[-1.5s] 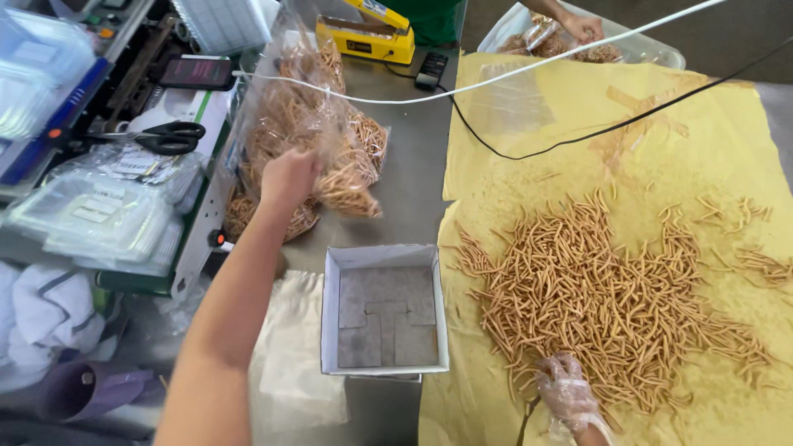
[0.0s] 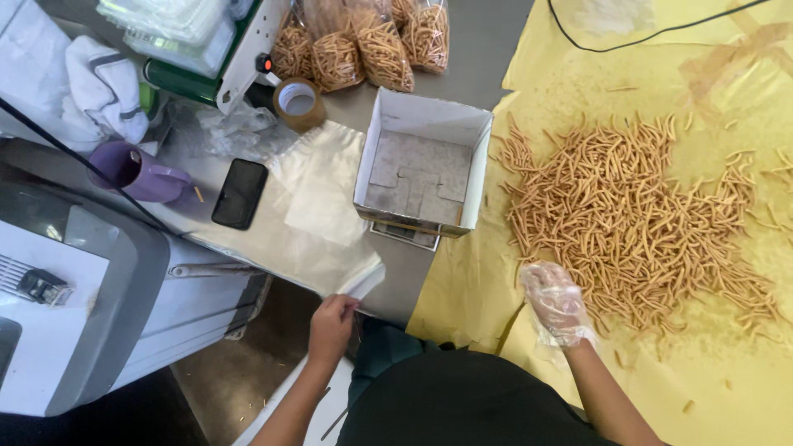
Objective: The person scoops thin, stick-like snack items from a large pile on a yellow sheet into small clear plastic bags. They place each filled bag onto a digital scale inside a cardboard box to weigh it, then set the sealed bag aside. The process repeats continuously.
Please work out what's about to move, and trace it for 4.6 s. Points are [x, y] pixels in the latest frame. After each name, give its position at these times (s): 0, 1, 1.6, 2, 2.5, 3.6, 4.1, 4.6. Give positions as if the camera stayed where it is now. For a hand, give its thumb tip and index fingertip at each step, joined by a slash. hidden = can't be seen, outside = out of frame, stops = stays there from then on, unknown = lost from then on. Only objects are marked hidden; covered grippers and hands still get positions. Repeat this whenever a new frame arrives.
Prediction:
small clear plastic bag: [359, 280] [526, 343] [320, 259] [330, 213] [338, 189] [534, 276] [550, 250] [574, 226]
left hand: [356, 306]/[354, 303] [534, 331]/[517, 328] [285, 249]/[282, 250] [306, 202]/[301, 203] [362, 257]/[370, 245] [546, 246]/[564, 245] [563, 214]/[563, 214] [573, 196]/[582, 194]
right hand: [525, 283]/[526, 273] [542, 326]/[536, 327] [358, 251]/[363, 249] [338, 233]/[350, 230] [332, 192]/[325, 169] [559, 305]/[563, 297] [584, 269]/[647, 233] [626, 236]/[619, 198]

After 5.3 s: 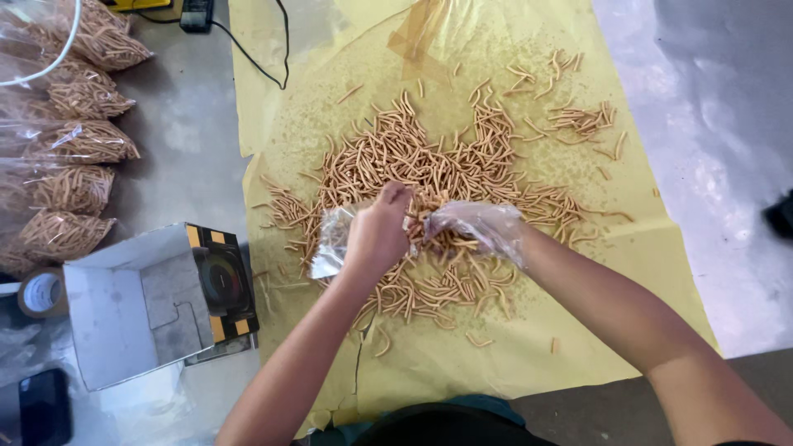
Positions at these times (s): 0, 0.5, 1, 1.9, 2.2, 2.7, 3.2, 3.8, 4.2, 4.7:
small clear plastic bag: [344, 239] [390, 226] [390, 199] [398, 189] [403, 197] [396, 189] [389, 203] [371, 180] [320, 197] [313, 207]
handful of snack sticks: hidden hidden hidden [438, 192] [469, 152] [402, 178] hidden hidden hidden hidden
left hand: [390, 232]/[407, 195] [395, 241]/[390, 201] [380, 208]/[377, 168] [397, 211]/[389, 170] [416, 223]/[394, 171] [406, 216]/[385, 173] [394, 220]/[381, 173] [359, 211]/[359, 157] [316, 224]/[302, 173] [318, 226]/[325, 200]
right hand: [440, 218]/[436, 228] [407, 213]/[398, 200] [513, 185]/[492, 178] [426, 223]/[424, 196] [445, 178]/[449, 156] [408, 201]/[403, 175] [395, 201]/[413, 196] [464, 186]/[453, 180] [418, 254]/[456, 197] [415, 210]/[401, 197]

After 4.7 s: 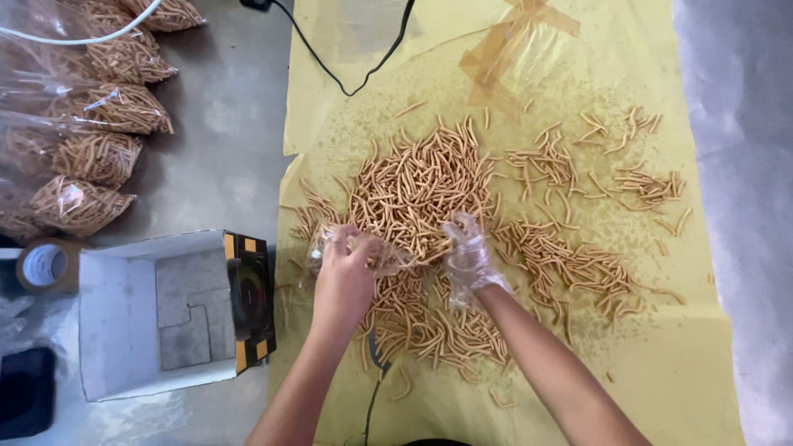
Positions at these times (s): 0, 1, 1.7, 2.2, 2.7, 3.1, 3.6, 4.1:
small clear plastic bag: [359, 251] [403, 276] [396, 312] [383, 330] [423, 306] [475, 385] [470, 374] [391, 354]
left hand: [360, 273]/[374, 247] [396, 291]/[389, 244] [376, 307]/[409, 261] [364, 300]/[390, 288] [402, 287]/[387, 276] [442, 351]/[469, 318] [438, 354]/[466, 324] [357, 366]/[375, 322]
right hand: [454, 261]/[442, 243] [435, 262]/[424, 257] [434, 296]/[419, 269] [417, 297]/[418, 295] [446, 301]/[440, 292] [508, 372]/[492, 350] [529, 372]/[496, 347] [477, 418]/[524, 364]

